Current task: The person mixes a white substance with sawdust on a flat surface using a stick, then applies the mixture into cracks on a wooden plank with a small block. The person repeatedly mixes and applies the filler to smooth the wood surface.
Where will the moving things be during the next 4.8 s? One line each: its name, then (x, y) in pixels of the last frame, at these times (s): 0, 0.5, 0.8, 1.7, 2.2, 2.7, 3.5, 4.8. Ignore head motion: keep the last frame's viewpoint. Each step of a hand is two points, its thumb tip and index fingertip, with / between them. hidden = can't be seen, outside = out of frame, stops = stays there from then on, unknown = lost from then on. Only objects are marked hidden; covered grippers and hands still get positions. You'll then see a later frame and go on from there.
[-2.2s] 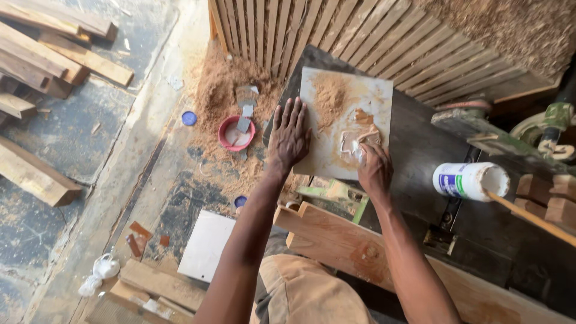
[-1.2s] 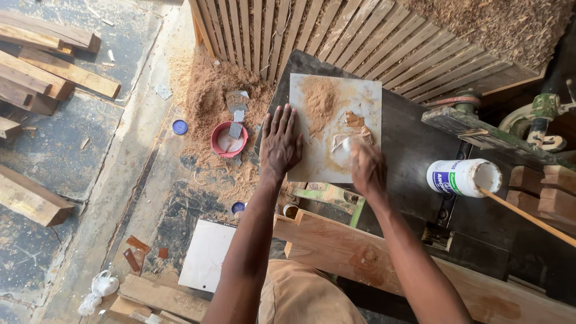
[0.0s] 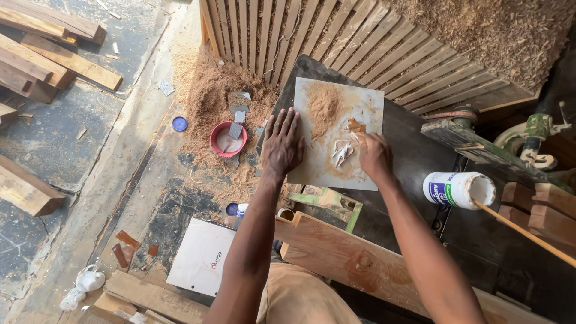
small flat scraper block: (357, 140) (334, 172) (347, 138) (341, 165) (352, 142) (342, 146) (340, 161) (345, 172)
right hand: (362, 142)/(358, 137) (342, 171)/(336, 165) (353, 140)/(346, 135) (339, 170)/(332, 161) (355, 144)/(349, 137) (349, 150)/(341, 148) (341, 162)/(339, 159) (352, 171)/(343, 170)

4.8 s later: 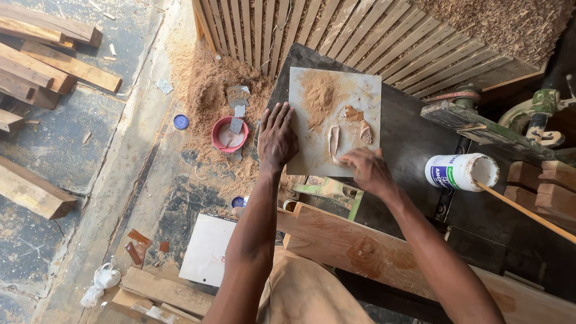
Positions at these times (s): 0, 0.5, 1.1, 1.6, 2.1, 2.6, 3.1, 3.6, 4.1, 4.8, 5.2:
small flat scraper block: (343, 159) (333, 142) (339, 134) (340, 136) (339, 166) (385, 266) (338, 262) (348, 278) (358, 258) (354, 283) (342, 284)
right hand: (350, 158)/(341, 157) (333, 150)/(331, 140) (343, 145)/(335, 138) (349, 143)/(339, 138) (349, 168)/(337, 164) (389, 271)/(383, 262) (330, 270)/(333, 256) (349, 292)/(349, 282) (371, 272)/(362, 258) (345, 282)/(349, 276) (333, 299)/(337, 286)

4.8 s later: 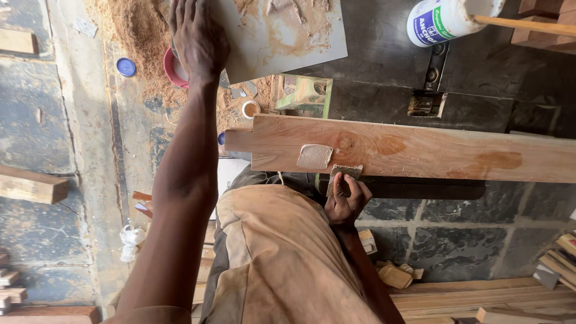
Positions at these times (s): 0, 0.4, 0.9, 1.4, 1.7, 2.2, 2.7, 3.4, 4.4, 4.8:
small flat scraper block: (345, 177) (333, 182) (344, 171) (347, 168) (354, 160) (273, 103) (327, 114) (313, 112) (278, 135) (260, 137)
right hand: (336, 179)/(337, 173) (328, 199)/(328, 187) (361, 179)/(343, 176) (358, 170)/(336, 169) (364, 159)/(345, 163) (277, 105)/(267, 110) (330, 114)/(321, 118) (318, 109)/(307, 118) (288, 139)/(279, 134) (271, 147)/(259, 136)

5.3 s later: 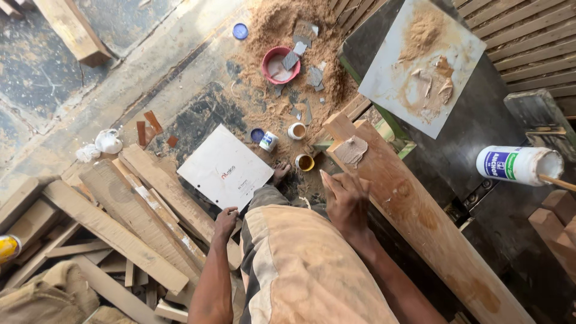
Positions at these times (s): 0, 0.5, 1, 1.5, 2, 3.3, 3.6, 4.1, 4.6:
small flat scraper block: (328, 180) (353, 138) (359, 178) (342, 142) (337, 178) (346, 157) (365, 169) (386, 202) (387, 221)
left hand: (237, 208)/(237, 205) (227, 206)/(227, 202) (240, 225)/(239, 222) (230, 220)/(229, 216) (241, 191)/(242, 187) (303, 101)/(313, 120) (300, 99)/(313, 117) stops
right hand: (332, 184)/(330, 171) (357, 140)/(347, 137) (368, 171)/(350, 174) (344, 142)/(338, 139) (342, 180)/(329, 175) (347, 163)/(346, 156) (358, 180)/(358, 167) (381, 214)/(382, 201) (390, 226)/(384, 215)

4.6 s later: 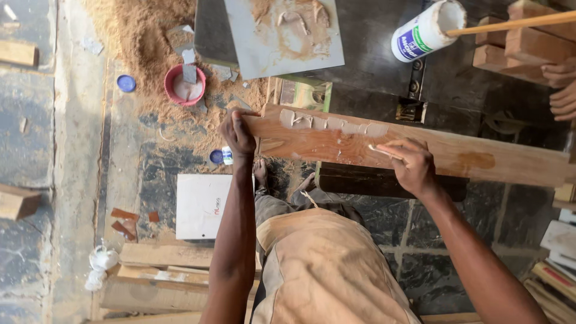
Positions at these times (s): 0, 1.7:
small flat scraper block: (382, 150) (341, 119)
left hand: (232, 114)/(254, 115) (205, 104)/(206, 100)
right hand: (386, 152)/(375, 148) (334, 125)/(336, 119)

